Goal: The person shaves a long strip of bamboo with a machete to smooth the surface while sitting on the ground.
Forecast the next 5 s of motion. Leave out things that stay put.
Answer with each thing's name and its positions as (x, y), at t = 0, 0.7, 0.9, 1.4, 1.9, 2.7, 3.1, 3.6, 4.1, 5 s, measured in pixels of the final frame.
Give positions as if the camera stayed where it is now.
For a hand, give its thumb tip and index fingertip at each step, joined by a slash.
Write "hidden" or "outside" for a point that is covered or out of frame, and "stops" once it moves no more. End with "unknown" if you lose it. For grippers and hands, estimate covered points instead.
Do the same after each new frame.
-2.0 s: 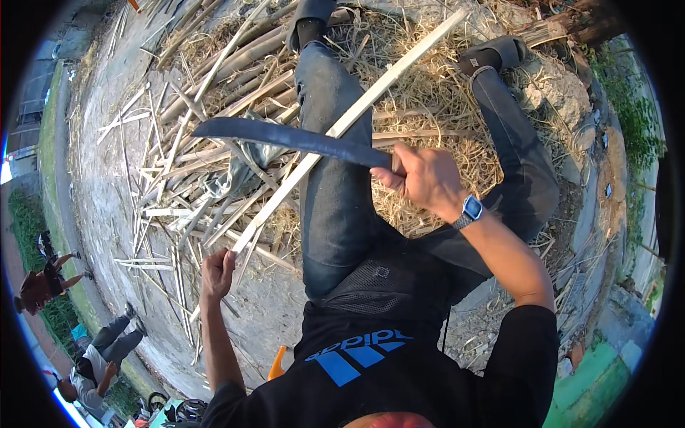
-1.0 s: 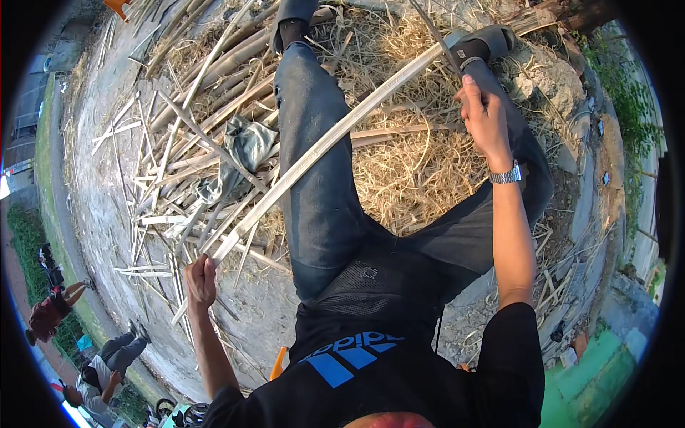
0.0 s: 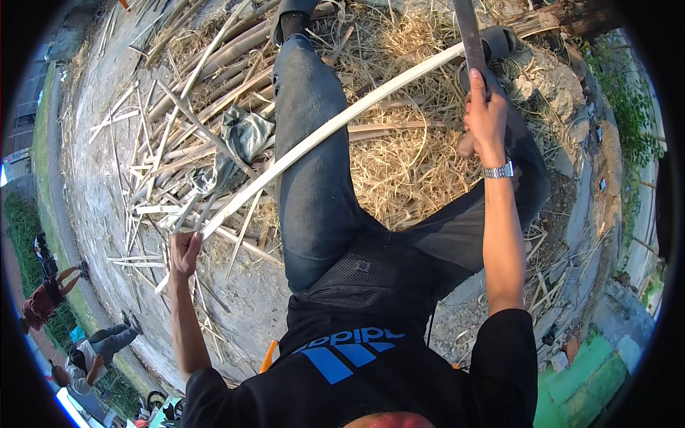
machete with wooden handle: (474, 53) (460, 61) (430, 68) (459, 47) (347, 82) (340, 94) (372, 81) (296, 116) (343, 77) (349, 78)
long pale bamboo strip: (305, 146) (309, 145) (311, 145) (313, 142) (320, 141) (313, 136) (315, 135) (280, 137) (318, 128) (323, 130)
left hand: (200, 231)/(196, 251) (207, 222)/(204, 242) (207, 225)/(205, 246) (223, 211)/(218, 233) (233, 202)/(229, 225) (246, 192)/(246, 225) (247, 203)/(246, 216) (254, 185)/(261, 201) (274, 184)/(266, 185) (263, 223)/(255, 241)
right hand: (470, 73)/(467, 101) (459, 83)/(450, 116) (438, 97)/(442, 125) (454, 76)/(446, 108) (371, 133)/(375, 161) (370, 133)/(375, 155) (387, 118)/(389, 153) (336, 157)/(350, 182) (369, 120)/(383, 138) (368, 120)/(375, 150)

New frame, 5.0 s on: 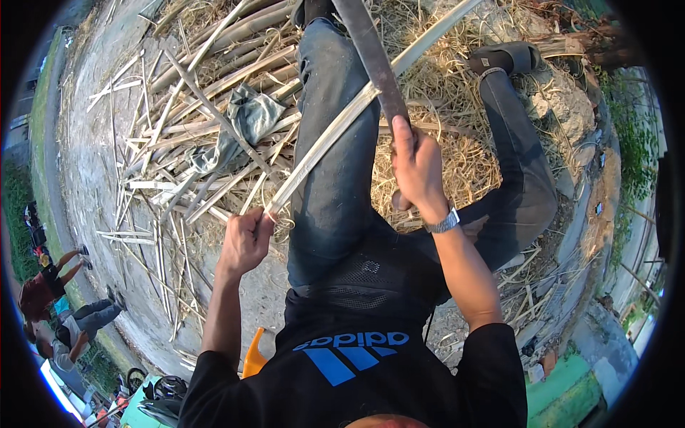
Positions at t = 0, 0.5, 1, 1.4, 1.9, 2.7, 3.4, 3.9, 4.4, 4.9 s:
machete with wooden handle: (381, 73) (443, 62) (389, 76) (421, 72) (338, 112) (404, 84) (417, 85) (329, 116) (374, 97) (419, 88)
long pale bamboo strip: (342, 122) (343, 126) (338, 127) (333, 133) (331, 141) (334, 137) (333, 139) (326, 147) (335, 134) (338, 134)
left hand: (269, 213)/(258, 231) (271, 213)/(261, 232) (269, 215)/(257, 234) (261, 214)/(246, 235) (258, 213)/(244, 230) (258, 215)/(248, 229) (259, 215)/(250, 228) (268, 217)/(254, 237) (265, 222)/(255, 241) (271, 221)/(264, 243)
right hand: (396, 119)/(396, 150) (445, 91)/(429, 122) (401, 105)/(400, 147) (422, 97)/(423, 126) (384, 154)/(397, 175) (411, 115)/(410, 140) (420, 112)/(415, 143) (367, 162)/(375, 177) (403, 141)/(404, 165) (426, 116)/(416, 146)

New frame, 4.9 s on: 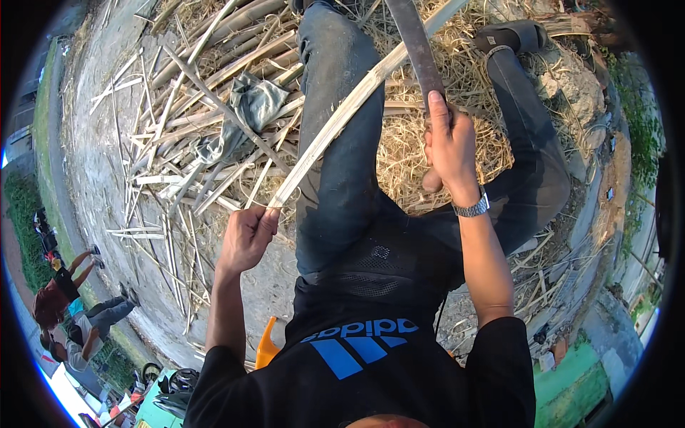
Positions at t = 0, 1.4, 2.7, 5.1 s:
machete with wooden handle: (424, 64) (455, 40) (336, 84) (428, 46)
long pale bamboo strip: (342, 114) (339, 106) (362, 95) (401, 57)
left hand: (276, 206)/(270, 230) (250, 193)/(246, 212) (276, 163)/(265, 182) unknown
right hand: (432, 93)/(424, 124) (457, 64)/(444, 97) (382, 125)/(390, 150) (409, 141)/(422, 140)

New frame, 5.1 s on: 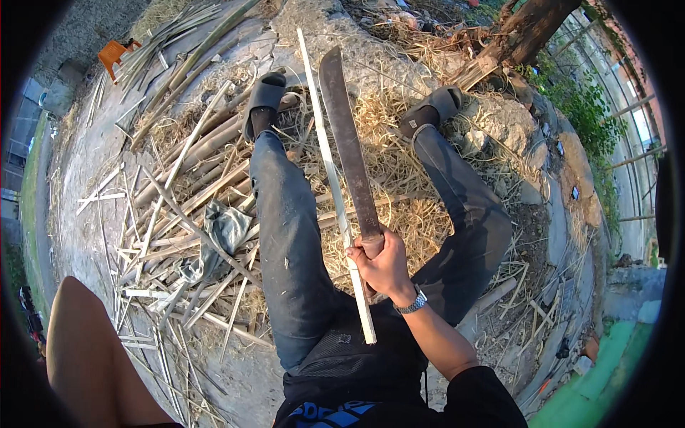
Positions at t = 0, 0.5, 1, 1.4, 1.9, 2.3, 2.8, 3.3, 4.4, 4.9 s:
machete with wooden handle: (351, 160) (371, 157) (369, 143) (311, 158) (339, 119) (283, 267) (301, 178) (283, 242) (351, 129) (390, 111)
long pale bamboo strip: (332, 177) (349, 175) (329, 175) (258, 199) (282, 224) (298, 246) (292, 261) (294, 263) (288, 270) (291, 258)
right hand: (352, 244)/(362, 241) (368, 238)/(377, 230) (353, 238)/(365, 230) (351, 271)/(361, 254) (406, 187)/(431, 172) (326, 282)/(341, 262) (336, 219)/(366, 219) (322, 263)/(354, 254) (370, 165)/(387, 190) (401, 138)/(422, 164)

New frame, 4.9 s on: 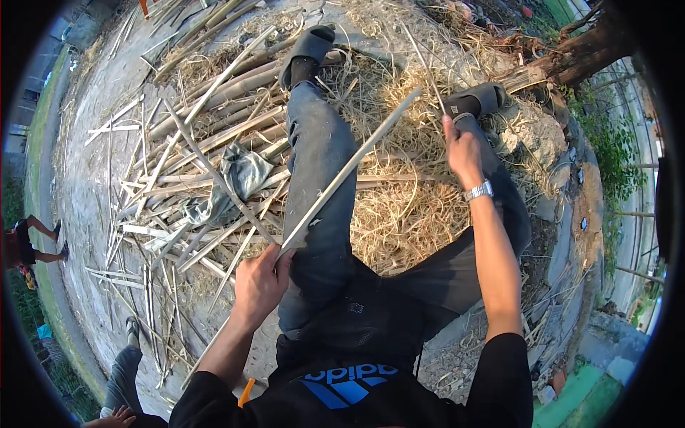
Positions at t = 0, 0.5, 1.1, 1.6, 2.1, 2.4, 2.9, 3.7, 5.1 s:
machete with wooden handle: (435, 88) (353, 132) (318, 163) (332, 147) (322, 166) (416, 87) (427, 84) (504, 108) (451, 110)
long pale bamboo strip: (310, 214) (314, 211) (299, 229) (314, 217) (319, 208) (317, 209) (308, 214) (308, 214) (308, 195)
left hand: (290, 251)/(280, 261) (303, 217)/(296, 236) (245, 281)/(244, 289) (275, 256)/(277, 273) (271, 258)/(268, 280) (262, 261)/(258, 280) (260, 257)/(255, 281) (235, 269)/(232, 291) (199, 269)/(197, 283)
right hand: (441, 116)/(454, 148) (386, 198)/(392, 215) (346, 222)/(366, 235) (361, 197)/(383, 209) (369, 192)/(391, 204) (427, 111)/(439, 133) (443, 113)/(459, 135) (503, 132)/(490, 156) (447, 127)/(448, 144)

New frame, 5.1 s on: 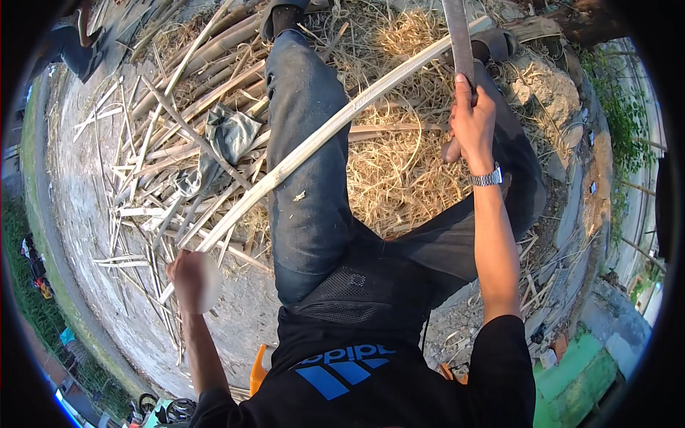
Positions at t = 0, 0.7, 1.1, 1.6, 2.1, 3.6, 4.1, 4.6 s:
machete with wooden handle: (462, 56) (482, 55) (368, 87) (285, 148) (322, 112) (409, 74) (337, 97) (340, 89)
long pale bamboo strip: (303, 152) (307, 150) (314, 148) (319, 150) (309, 158) (326, 145) (315, 157) (320, 148)
left hand: (193, 246)/(194, 260) (187, 236)/(188, 249) (197, 236)/(196, 254) (205, 241)/(205, 257) (227, 223)/(220, 249) (250, 214)/(241, 238) (240, 226)/(231, 244) (227, 226)/(220, 230)
right hand: (459, 74)/(460, 94) (479, 72)/(473, 93) (395, 134)/(401, 149) (340, 179)/(356, 186) (353, 162)/(365, 173) (408, 110)/(407, 135) (368, 145)/(372, 159) (368, 140)/(372, 156)

